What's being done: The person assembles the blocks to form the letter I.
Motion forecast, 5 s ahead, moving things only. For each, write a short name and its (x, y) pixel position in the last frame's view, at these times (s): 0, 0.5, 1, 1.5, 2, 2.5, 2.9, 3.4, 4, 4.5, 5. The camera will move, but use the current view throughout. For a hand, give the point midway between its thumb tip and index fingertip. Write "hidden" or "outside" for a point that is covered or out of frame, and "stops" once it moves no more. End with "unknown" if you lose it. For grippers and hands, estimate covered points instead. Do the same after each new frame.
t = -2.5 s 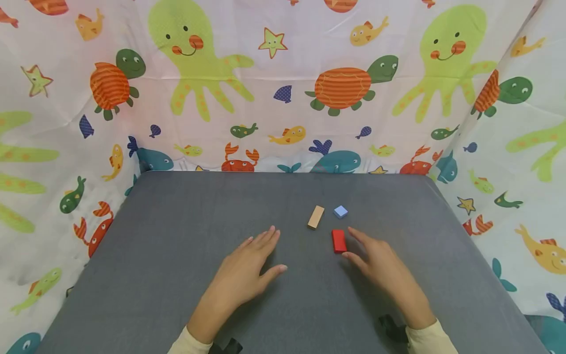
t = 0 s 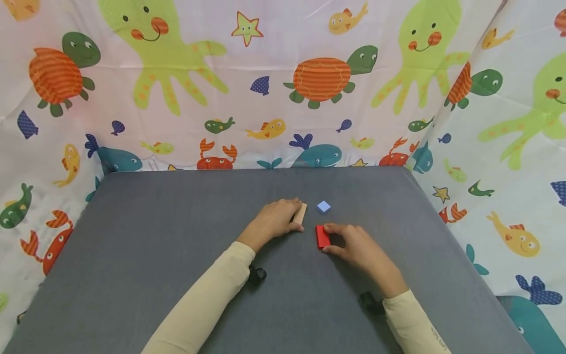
tan wooden rectangular block: (300, 214) (300, 215) (298, 215) (291, 219) (284, 221) (278, 222) (271, 225) (267, 225) (265, 229) (266, 234) (266, 236)
red rectangular block: (323, 237) (323, 237) (322, 238) (320, 237) (311, 241) (298, 246) (289, 251) (283, 256) (281, 264) (277, 272) (275, 274)
left hand: (305, 216) (304, 221) (302, 222) (296, 227) (290, 227) (284, 227) (277, 230) (273, 230) (271, 234) (272, 238) (271, 241)
right hand: (325, 238) (325, 239) (324, 240) (322, 239) (313, 244) (301, 248) (292, 253) (286, 258) (284, 265) (280, 273) (277, 275)

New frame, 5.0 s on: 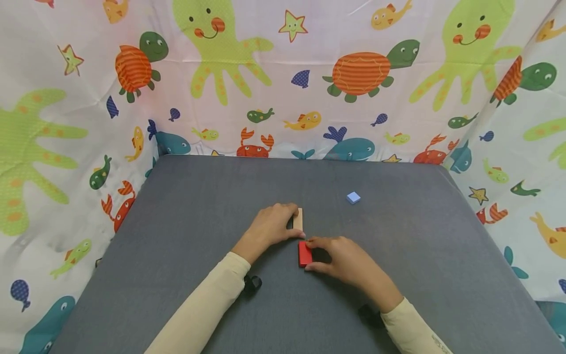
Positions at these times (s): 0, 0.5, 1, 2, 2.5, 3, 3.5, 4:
red rectangular block: (305, 254) (304, 250) (301, 246) stops
right hand: (307, 255) (306, 252) (303, 248) stops

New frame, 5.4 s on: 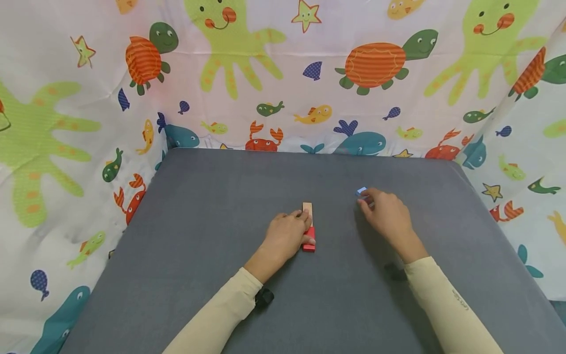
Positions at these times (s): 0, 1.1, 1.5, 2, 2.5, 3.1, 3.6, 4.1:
small blue square block: (362, 193) (347, 193) (323, 193) (307, 192) stops
right hand: (360, 199) (351, 194) (328, 195) (313, 195) stops

